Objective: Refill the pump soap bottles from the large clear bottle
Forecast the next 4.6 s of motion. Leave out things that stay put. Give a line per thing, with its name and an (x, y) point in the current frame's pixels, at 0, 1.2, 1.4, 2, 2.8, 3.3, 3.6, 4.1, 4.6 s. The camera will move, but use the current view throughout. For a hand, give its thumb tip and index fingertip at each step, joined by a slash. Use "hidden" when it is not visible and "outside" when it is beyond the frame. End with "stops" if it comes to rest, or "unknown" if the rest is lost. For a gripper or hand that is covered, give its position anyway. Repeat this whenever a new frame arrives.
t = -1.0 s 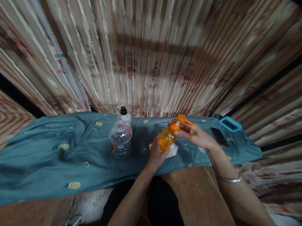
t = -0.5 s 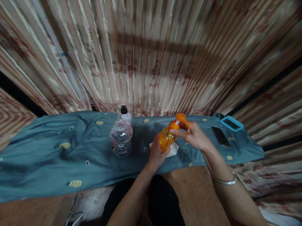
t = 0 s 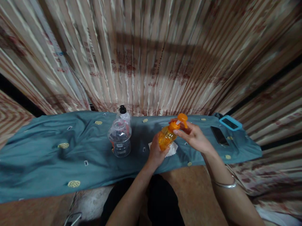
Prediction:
right hand: (173, 132)/(172, 125) (168, 128)/(172, 125) (172, 134)/(170, 124) (168, 127)/(172, 125) (171, 128)/(170, 124) (170, 130)/(170, 126) (168, 130)/(173, 123) stops

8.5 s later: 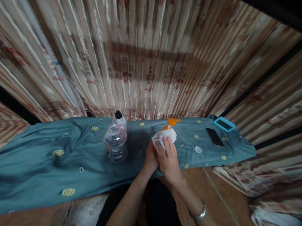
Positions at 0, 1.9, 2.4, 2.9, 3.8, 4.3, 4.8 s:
orange soap bottle: (163, 134) (157, 137) (160, 138) stops
orange pump head: (172, 122) (163, 121) (171, 123) (170, 123) (167, 123) (169, 123) (167, 118)
white paper tissue: (165, 136) (166, 135) (163, 131) (163, 134) (155, 131) (158, 148) (160, 160)
left hand: (161, 143)/(160, 139) (154, 141)/(155, 138) (163, 145)/(161, 141) unknown
right hand: (161, 153)/(156, 142) (156, 150)/(166, 135) (153, 145)/(151, 138) (157, 150)/(152, 141) (167, 121)/(161, 127) unknown

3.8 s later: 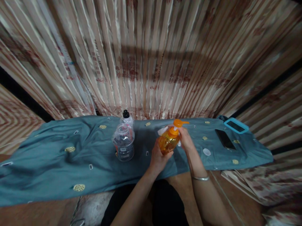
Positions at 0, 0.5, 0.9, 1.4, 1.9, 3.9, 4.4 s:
orange soap bottle: (168, 141) (169, 141) (168, 140) (159, 136) (163, 137) hidden (193, 122)
orange pump head: (178, 124) (180, 124) (178, 118) (168, 115) (170, 115) hidden (208, 103)
white paper tissue: (163, 131) (165, 149) (167, 161) (161, 165) (162, 170) (162, 155) (162, 156)
left hand: (171, 152)/(163, 138) (171, 151)/(163, 138) (170, 149)/(160, 136) (163, 143)/(152, 132) (168, 145)/(157, 133) (180, 177)/(181, 160) (171, 170)/(174, 164)

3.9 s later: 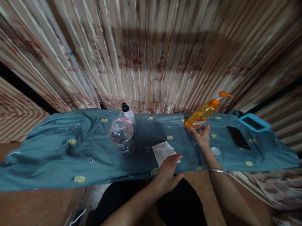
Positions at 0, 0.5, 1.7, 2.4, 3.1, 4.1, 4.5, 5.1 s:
white paper tissue: (164, 153) (164, 151) (157, 149) (162, 148) (171, 153) stops
small clear bottle with pink label: (128, 116) (128, 116) (128, 116) (128, 116) hidden (162, 140) stops
black bottle cap: (125, 107) (125, 107) (125, 107) (125, 107) hidden (169, 129) stops
left hand: (183, 177)/(185, 159) (173, 169)/(176, 162) (155, 155)/(149, 142) (134, 146)/(105, 134) (132, 146)/(105, 136) (166, 148)/(160, 138) stops

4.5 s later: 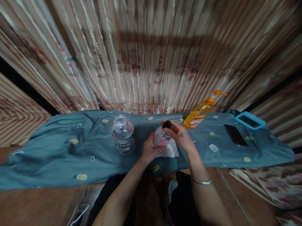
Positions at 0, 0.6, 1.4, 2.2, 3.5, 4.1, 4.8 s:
small clear bottle with pink label: (161, 137) (162, 138) (162, 138) (165, 137) (163, 137) (159, 149) (159, 149)
black bottle cap: (167, 126) (168, 126) (169, 126) (171, 126) (187, 140) (186, 144) (186, 144)
left hand: (165, 146)/(159, 137) (166, 146)/(160, 137) (166, 146)/(160, 136) (166, 146)/(161, 137) (164, 148)/(158, 133) (154, 154)/(146, 140) (134, 140)/(120, 132)
right hand: (163, 129)/(162, 123) (163, 130)/(169, 125) (162, 130)/(170, 124) (167, 129)/(168, 121) (183, 140)/(185, 138) (194, 136)/(202, 126) (138, 163)/(138, 157)

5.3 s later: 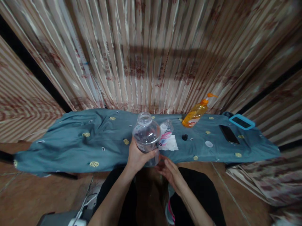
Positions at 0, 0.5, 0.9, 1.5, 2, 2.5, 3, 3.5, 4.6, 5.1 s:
large clear bottle with silver and orange label: (147, 139) (178, 148) (194, 143) (193, 146) (194, 149) (199, 150) (206, 159) (206, 163) (208, 163) hidden
left hand: (157, 149)/(146, 136) (191, 163)/(179, 140) (169, 136)/(150, 118) (168, 137)/(163, 126) (168, 137)/(163, 127) (171, 136)/(165, 127) (171, 138)/(167, 128) stops
right hand: (165, 159)/(158, 156) (190, 163)/(179, 161) (208, 158)/(194, 151) (208, 158)/(200, 154) (209, 159)/(203, 153) (215, 164)/(209, 159) (220, 184)/(218, 176) (221, 189)/(219, 176) (214, 193)/(223, 183) unknown

